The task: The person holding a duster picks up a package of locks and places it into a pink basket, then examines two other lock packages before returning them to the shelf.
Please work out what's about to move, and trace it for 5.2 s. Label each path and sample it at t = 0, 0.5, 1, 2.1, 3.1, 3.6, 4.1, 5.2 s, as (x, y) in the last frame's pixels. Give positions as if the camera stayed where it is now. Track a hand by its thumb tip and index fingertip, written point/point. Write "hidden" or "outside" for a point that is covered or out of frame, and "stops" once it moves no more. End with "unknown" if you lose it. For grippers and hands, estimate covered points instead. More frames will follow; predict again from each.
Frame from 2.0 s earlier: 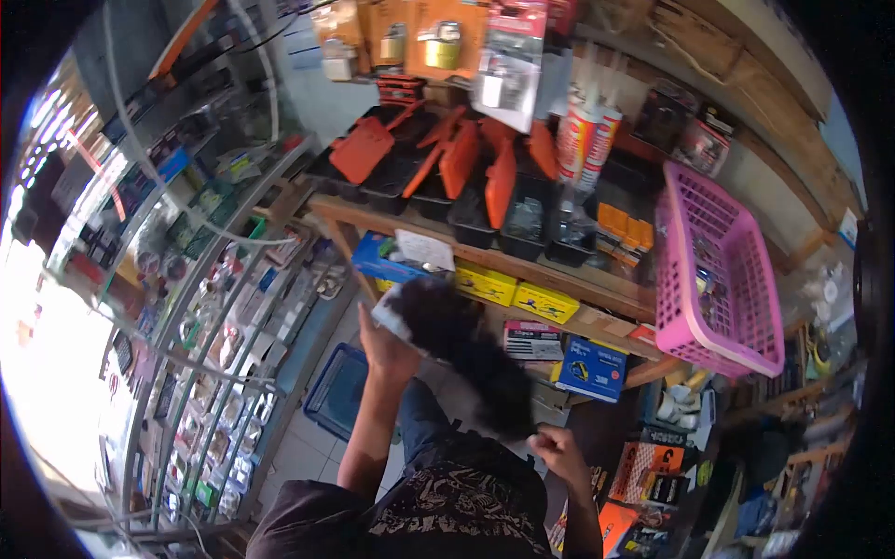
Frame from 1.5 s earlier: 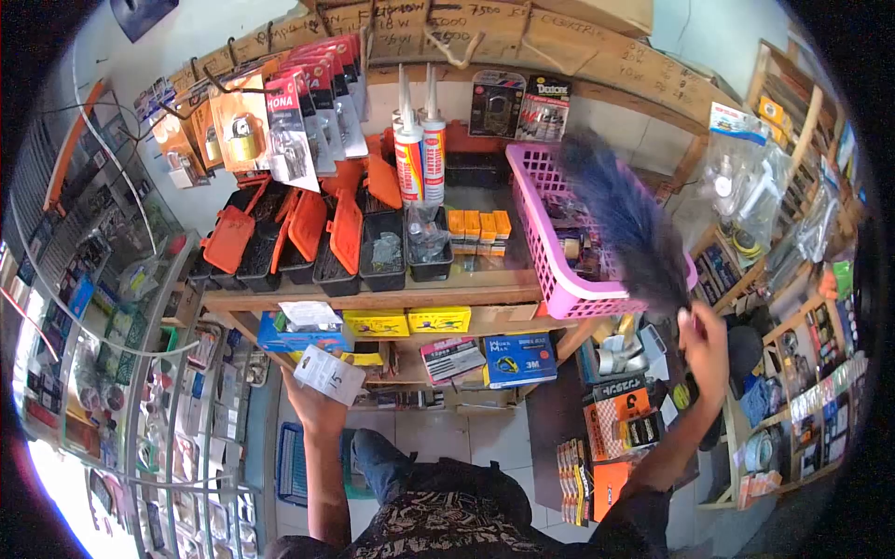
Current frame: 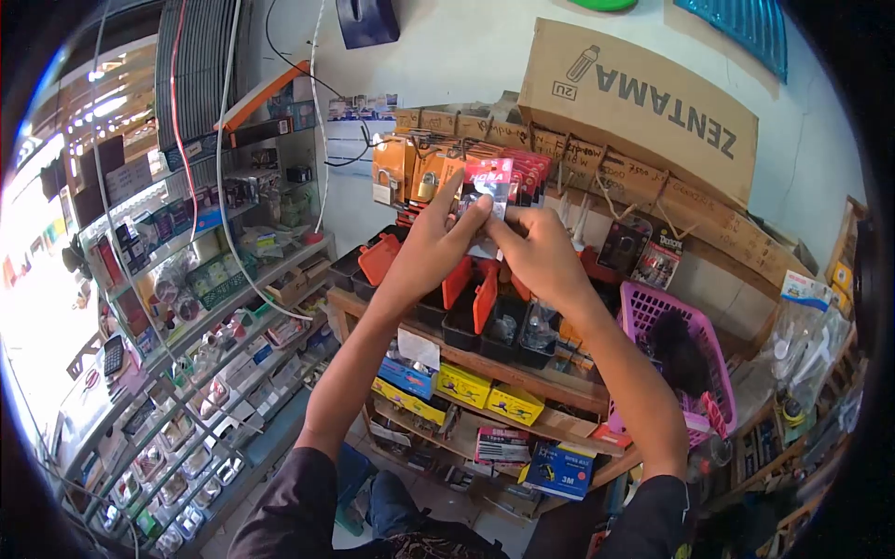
dark feather duster with pink handle: (682, 359) (682, 359) (682, 359) (710, 352) (724, 447) (711, 474) (473, 437) (430, 400)
red and white HONA padlock package: (484, 204) (515, 215) (515, 214) (491, 218) stops
red and white HONA padlock package: hidden hidden hidden hidden (650, 324) (586, 353) (438, 483) (371, 361)
left hand: (487, 203)/(463, 179) (510, 229)/(491, 192) (502, 233)/(491, 202) (644, 364)/(654, 331) (657, 308)/(654, 302) (577, 323)/(573, 330) (428, 466)/(440, 468) (350, 330)/(396, 320)
right hand: (486, 218)/(492, 245) (522, 227)/(527, 257) (515, 234)/(521, 273) (715, 409)/(723, 392) (698, 536)/(706, 529) (643, 536)/(647, 525) (550, 494)/(553, 497) (482, 490)/(487, 496)

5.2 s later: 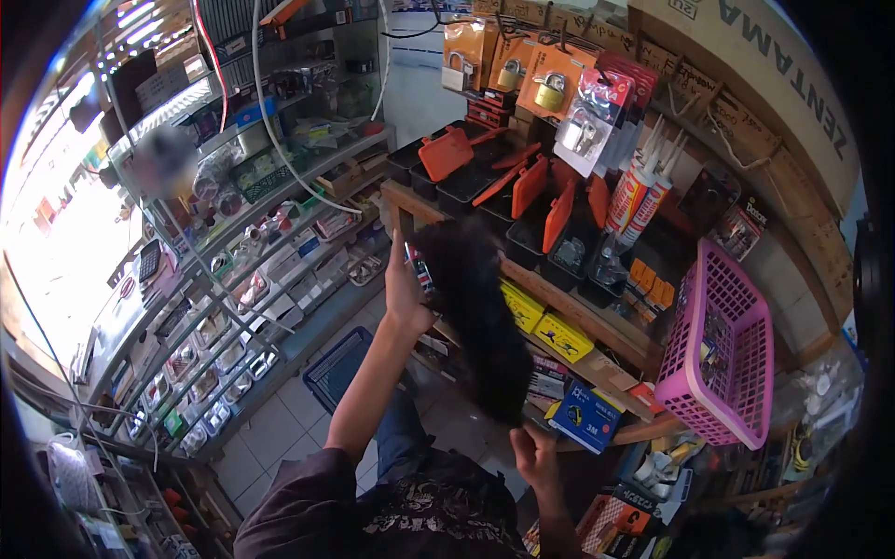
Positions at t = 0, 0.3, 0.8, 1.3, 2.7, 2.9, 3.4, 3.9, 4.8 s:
dark feather duster with pink handle: (480, 321) (463, 334) (469, 320) (470, 325) (468, 344) (500, 327) (507, 331) (508, 330) (513, 301)
red and white HONA padlock package: (420, 268) (422, 278) (426, 293) (429, 306) hidden (436, 298) (451, 290) (460, 270) hidden
left hand: (400, 229)/(456, 223) (397, 236)/(453, 232) (437, 275)/(473, 267) (404, 256)/(443, 255) (462, 284)/(459, 259) (413, 273)/(444, 270) (420, 251)/(466, 251) (438, 227)/(501, 237) (470, 238)/(523, 246)
right hand: (513, 433)/(516, 440) (517, 432)/(517, 431) (520, 416)/(522, 422) (511, 417)/(515, 425) (525, 422)/(528, 435) (533, 421)/(535, 433) (532, 426)/(534, 439) (542, 424)/(543, 439) (526, 406)/(529, 421)

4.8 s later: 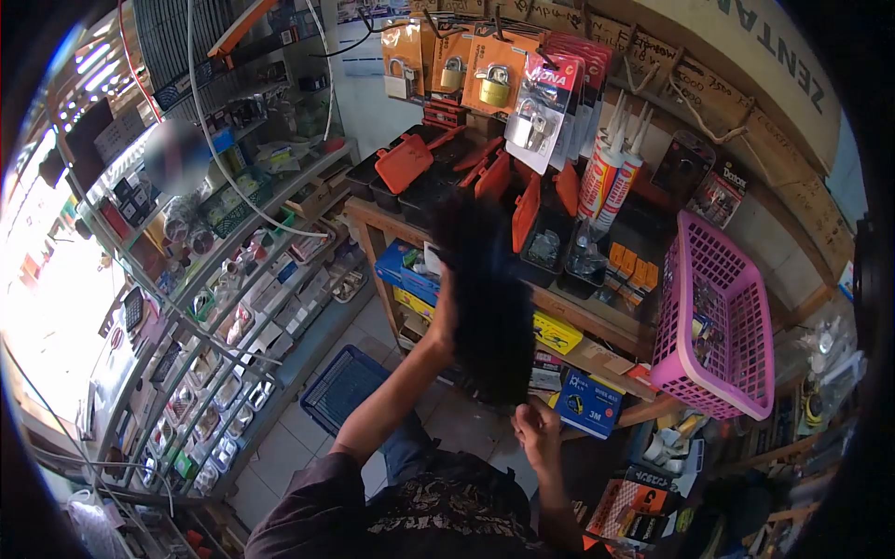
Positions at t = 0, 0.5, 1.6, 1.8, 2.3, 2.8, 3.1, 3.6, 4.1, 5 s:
dark feather duster with pink handle: (489, 307) (475, 318) (478, 329) (472, 331) (776, 329) (750, 355) stops
red and white HONA padlock package: hidden hidden hidden hidden (470, 282) (487, 305) (496, 321) (487, 276) (511, 105) (582, 125)
left hand: (433, 252)/(491, 250) (447, 256)/(490, 248) (432, 232)/(485, 231) (446, 239)/(476, 231) (428, 231)/(491, 242) (447, 250)/(507, 268) (467, 268)/(506, 282) (465, 244)/(481, 231) (482, 64)/(501, 83) (542, 117)/(531, 123)
right hand: (517, 411)/(523, 425) (503, 426)/(504, 438) (511, 432)/(512, 440) (517, 434)/(519, 439) (761, 404)/(765, 404) (755, 339)/(773, 324) (570, 377)/(583, 344) (496, 301)/(507, 304) (533, 86)/(527, 136) (603, 111)/(598, 154)

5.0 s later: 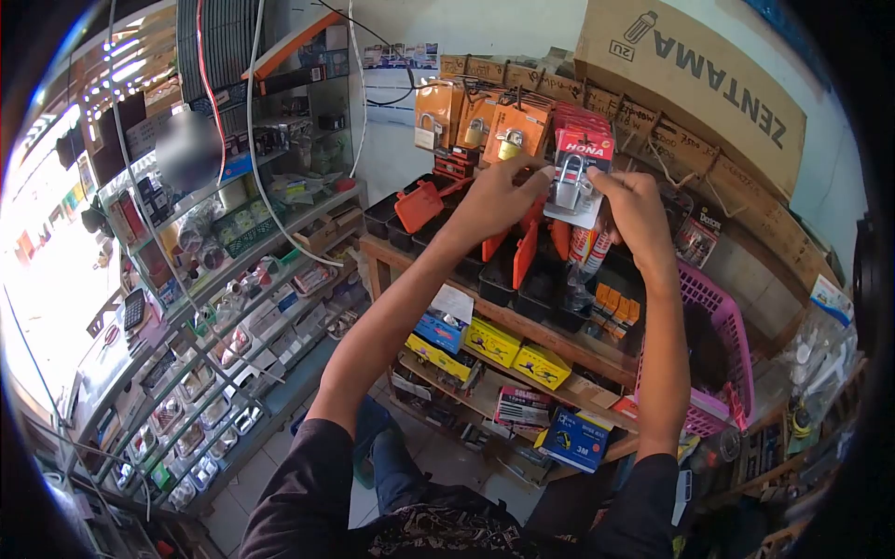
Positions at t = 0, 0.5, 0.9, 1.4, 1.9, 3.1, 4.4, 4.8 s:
dark feather duster with pink handle: (706, 352) (706, 352) (706, 352) (719, 344) (759, 381) (700, 491) (683, 513) (682, 517)
red and white HONA padlock package: (576, 179) (561, 173) (545, 168) (537, 166) stops
left hand: (547, 172)/(537, 177) (532, 163)/(528, 189) (517, 179)/(517, 183) (619, 281)/(612, 240) (714, 340)/(710, 332) (650, 315)/(650, 318) (658, 311)/(655, 308) (646, 313)/(649, 308)
right hand: (592, 168)/(588, 200) (587, 185)/(593, 229) (692, 317)/(683, 331) (723, 395)/(734, 381) (753, 473)/(758, 462) (679, 552)/(678, 546) outside outside

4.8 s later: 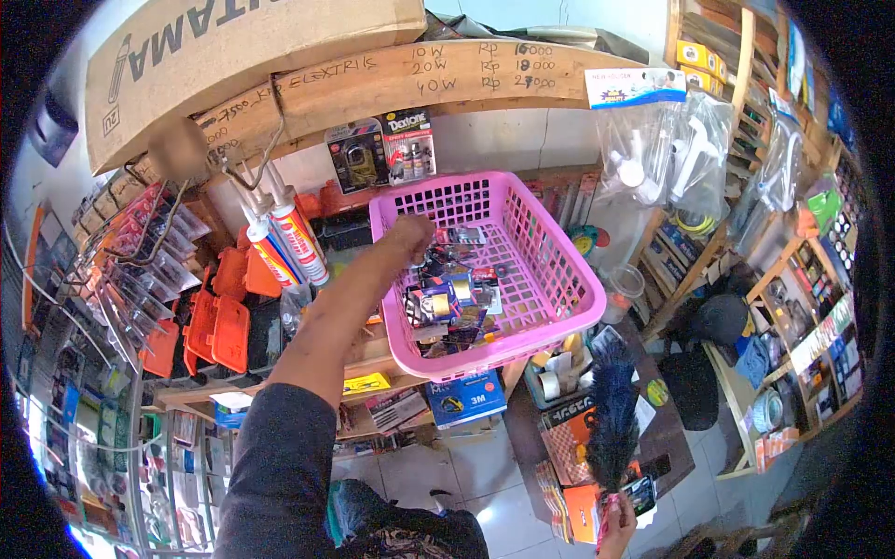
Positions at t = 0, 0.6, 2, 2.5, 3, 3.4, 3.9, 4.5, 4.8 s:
dark feather duster with pink handle: (613, 416) (608, 407) (608, 402) (610, 409) (610, 407) (630, 384) (425, 335) (230, 476) (230, 469)
red and white HONA padlock package: hidden hidden hidden hidden (427, 229) (336, 390) (257, 472) (171, 432) (192, 445)
left hand: (416, 255)/(418, 247) (419, 254)/(427, 244) (420, 250)/(422, 237) (421, 243)/(424, 230) (427, 218)/(424, 211) (311, 386)/(329, 375) (240, 470)/(252, 455) (169, 458)/(180, 428) (166, 456)/(174, 429)
right hand: (613, 504)/(616, 493) (612, 497)/(615, 485) (611, 492)/(614, 480) (608, 499)/(610, 485) (609, 500)/(615, 486) (587, 508)/(604, 485) (439, 514)/(466, 472) (322, 512)/(324, 508) (322, 514)/(317, 503)

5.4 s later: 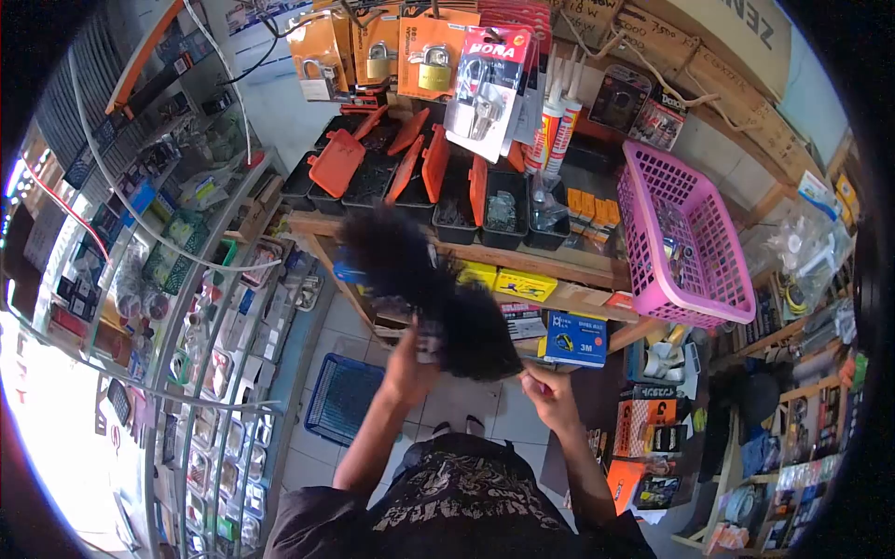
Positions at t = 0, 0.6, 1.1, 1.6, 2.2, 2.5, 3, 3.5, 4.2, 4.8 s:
dark feather duster with pink handle: (434, 300) (436, 310) (421, 301) (418, 326) (434, 343) (471, 331) (491, 317) (469, 317) (461, 331) (451, 322)
red and white HONA padlock package: (428, 340) (422, 340) (400, 320) hidden hidden hidden hidden hidden (388, 317) (387, 323)
left hand: (400, 315)/(421, 302) (408, 320)/(432, 309) (385, 302)/(409, 292) (408, 320)/(428, 307) (458, 320)/(464, 299) (495, 318)/(511, 296) (521, 333)/(522, 313) (438, 309)/(468, 278) (330, 307)/(390, 255) (360, 291)/(399, 256)
right hand: (525, 381)/(520, 371) (541, 372)/(537, 360) (506, 384)/(501, 374) (493, 409)/(489, 397) (528, 412)/(518, 399) (562, 396)/(550, 384) (572, 386)/(562, 378) (564, 382)/(550, 377) (552, 393)/(557, 402) (550, 388)/(548, 397)

